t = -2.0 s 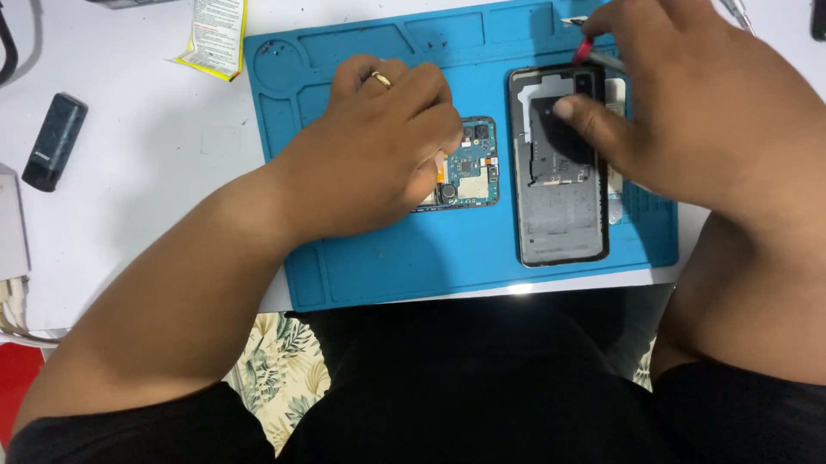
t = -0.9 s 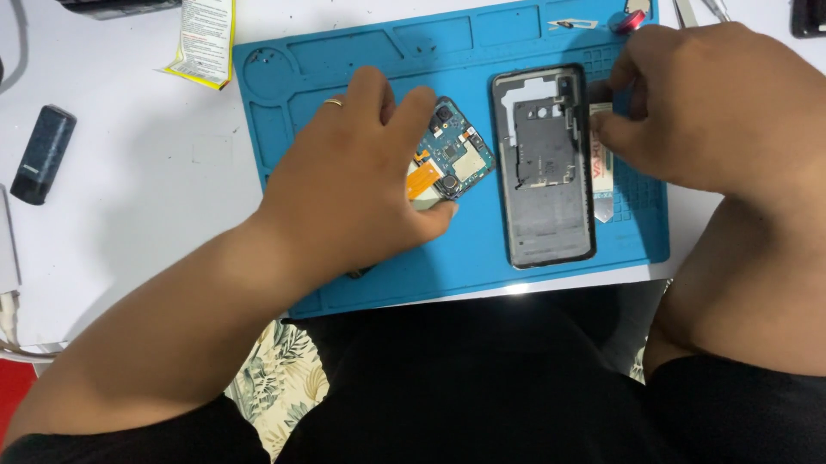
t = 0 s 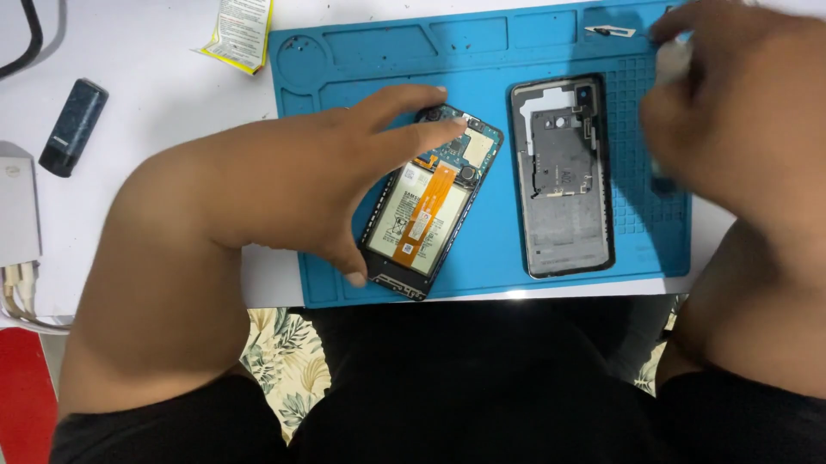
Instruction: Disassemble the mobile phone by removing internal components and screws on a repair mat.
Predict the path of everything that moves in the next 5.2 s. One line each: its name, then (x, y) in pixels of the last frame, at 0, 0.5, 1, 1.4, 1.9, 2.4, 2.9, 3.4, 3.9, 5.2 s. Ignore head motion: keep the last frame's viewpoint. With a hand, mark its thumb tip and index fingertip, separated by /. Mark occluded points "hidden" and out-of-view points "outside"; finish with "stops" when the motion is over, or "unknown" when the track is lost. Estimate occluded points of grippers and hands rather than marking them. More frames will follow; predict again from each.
flat Yaxun metal pry tool: (669, 110) (532, 107) (519, 118) (518, 123) (513, 122) (514, 125) (545, 130) (543, 132) (542, 129) (594, 94)
left hand: (348, 285)/(457, 126) (376, 281)/(456, 114) (381, 285)/(457, 115) (384, 283)/(457, 116) (384, 281)/(457, 115) (383, 279)/(454, 118) (381, 280)/(457, 117) (378, 282)/(456, 117) (381, 281)/(460, 116) (374, 277)/(461, 133)
right hand: (675, 69)/(657, 36) (572, 73)/(571, 50) (547, 88)/(540, 82) (564, 99)/(522, 107) (546, 93)/(518, 97) (543, 96)/(516, 105) (594, 97)/(554, 101) (594, 99)/(553, 110) (567, 102)/(542, 117) (606, 65)/(617, 37)

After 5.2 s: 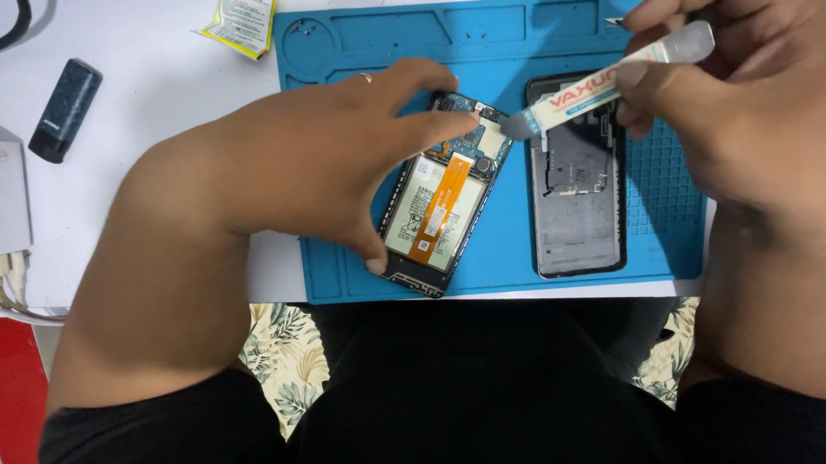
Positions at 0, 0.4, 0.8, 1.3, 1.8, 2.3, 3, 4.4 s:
opened phone body with battery and orange ribbon: (441, 197) (447, 197) (465, 172) (472, 183) (469, 194) (460, 198) stops
flat Yaxun metal pry tool: (607, 85) (642, 102) (672, 116) (674, 128) (674, 128) hidden hidden hidden
curved metal tweezers: (751, 19) (751, 19) (761, 10) (771, 2) (756, 46) (559, 66) hidden (547, 34)
blue-green phone motherboard: (471, 133) (473, 125) (479, 98) (478, 110) (470, 125) stops
left hand: (376, 270)/(470, 122) (362, 290)/(491, 152) (424, 281)/(504, 104) (438, 278)/(485, 94) (462, 171)/(475, 65) (432, 103)/(459, 97) (449, 117)/(464, 102) (457, 137)/(461, 103)

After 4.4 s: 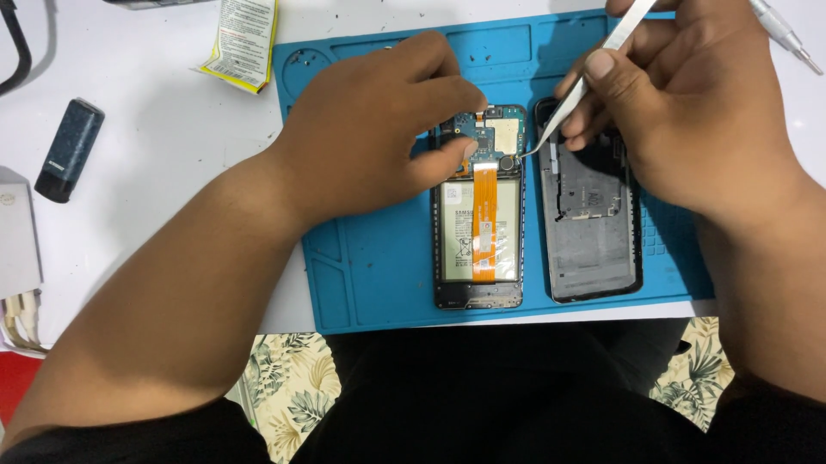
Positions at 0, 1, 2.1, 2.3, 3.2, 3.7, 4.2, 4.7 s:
curved metal tweezers: (589, 77) (582, 61) (585, 68) (590, 70) (605, 69) (588, 91) (529, 114) (521, 115)
left hand: (469, 146)/(472, 112) (456, 136)/(471, 105) (457, 137)/(476, 104) (455, 138)/(475, 104) (457, 138)/(475, 106) (475, 119)/(481, 121) (455, 107)/(472, 115) (454, 101)/(462, 112)
right hand: (592, 52)/(611, 17) (588, 36)/(635, 4) (575, 48)/(622, 17) (583, 46)/(631, 5) (591, 49)/(627, 16) (575, 85)/(608, 63) (545, 112)/(552, 80) (573, 115)/(546, 87)

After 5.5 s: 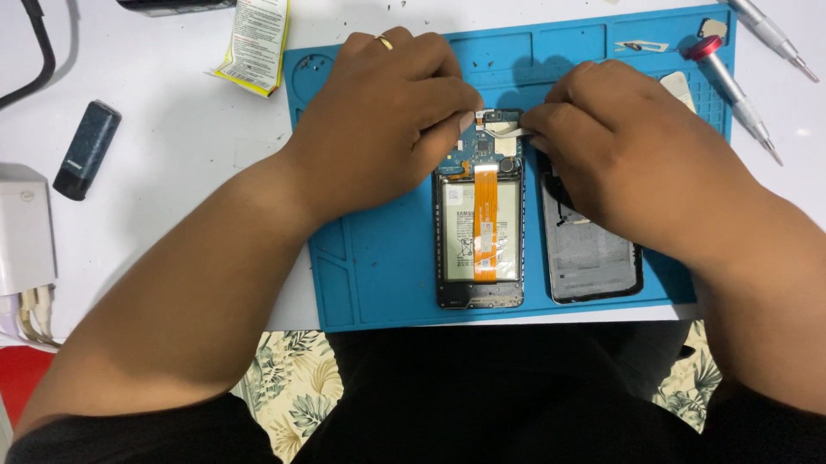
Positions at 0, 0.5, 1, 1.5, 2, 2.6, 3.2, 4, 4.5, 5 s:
curved metal tweezers: (516, 131) (514, 132) (545, 94) (640, 80) (577, 129) (622, 101) (502, 148) (494, 153) stops
left hand: (466, 116)/(473, 118) (468, 118)/(475, 120) (476, 131)/(479, 121) (498, 116)/(501, 105) (515, 134)/(517, 128) (458, 48)/(461, 54) (440, 110)/(458, 100) (435, 131)/(461, 111) (432, 131)/(461, 112) (439, 131)/(470, 116)
right hand: (546, 131)/(530, 117) (551, 140)/(531, 119) (569, 100)/(569, 79) (550, 128)/(580, 90) (522, 129)/(532, 130) (616, 113)/(607, 108) (525, 168)/(502, 129) (517, 169)/(501, 142) stops

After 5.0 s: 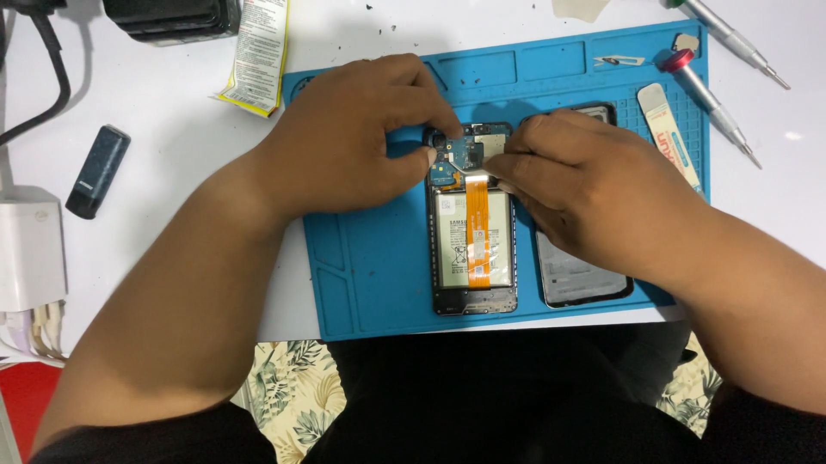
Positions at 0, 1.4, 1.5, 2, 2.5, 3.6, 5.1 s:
opened phone body with battery and orange ribbon: (471, 219) (471, 218) (471, 217) (471, 218) (472, 218) (491, 224) (486, 216)
curved metal tweezers: (480, 171) (480, 169) (480, 169) (480, 169) (489, 166) (562, 183) (566, 139)
left hand: (426, 150)/(455, 135) (429, 153)/(457, 136) (431, 154)/(457, 135) (432, 157)/(457, 145) (435, 162)/(449, 155) (515, 174)/(513, 169) (457, 249)/(492, 121)
right hand: (506, 185)/(488, 163) (508, 187)/(493, 165) (505, 188)/(491, 162) (503, 183)/(493, 159) (511, 181)/(501, 159) (542, 175)/(537, 162) (592, 151)/(569, 129)

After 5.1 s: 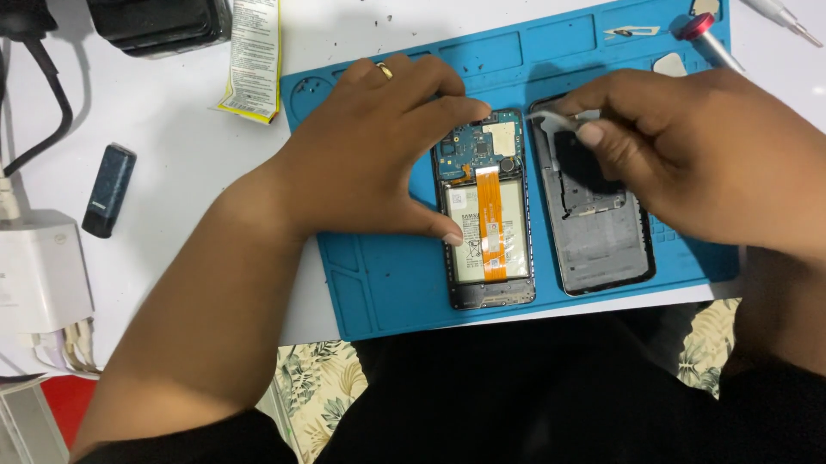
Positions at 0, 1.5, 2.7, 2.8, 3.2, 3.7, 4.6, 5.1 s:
curved metal tweezers: (565, 121) (553, 127) (588, 165) (591, 172) (602, 97) (559, 152) (537, 166) (577, 128)
blue-green phone motherboard: (478, 144) (475, 144) (514, 133) (516, 128) (485, 87) (471, 121) (485, 127) (462, 94)
left hand: (456, 246)/(483, 110) (465, 192)/(480, 117) (483, 181)/(501, 90) (467, 139)/(502, 73) (465, 114)/(479, 50) (488, 140)/(443, 135) (490, 141)/(459, 146) (458, 93)/(435, 103)
right hand: (594, 133)/(568, 110) (576, 138)/(558, 113) (569, 167)/(581, 132) (575, 154)/(586, 127) (569, 117)/(586, 58) (524, 184)/(531, 157) (538, 181)/(536, 156) (556, 160)/(565, 148)

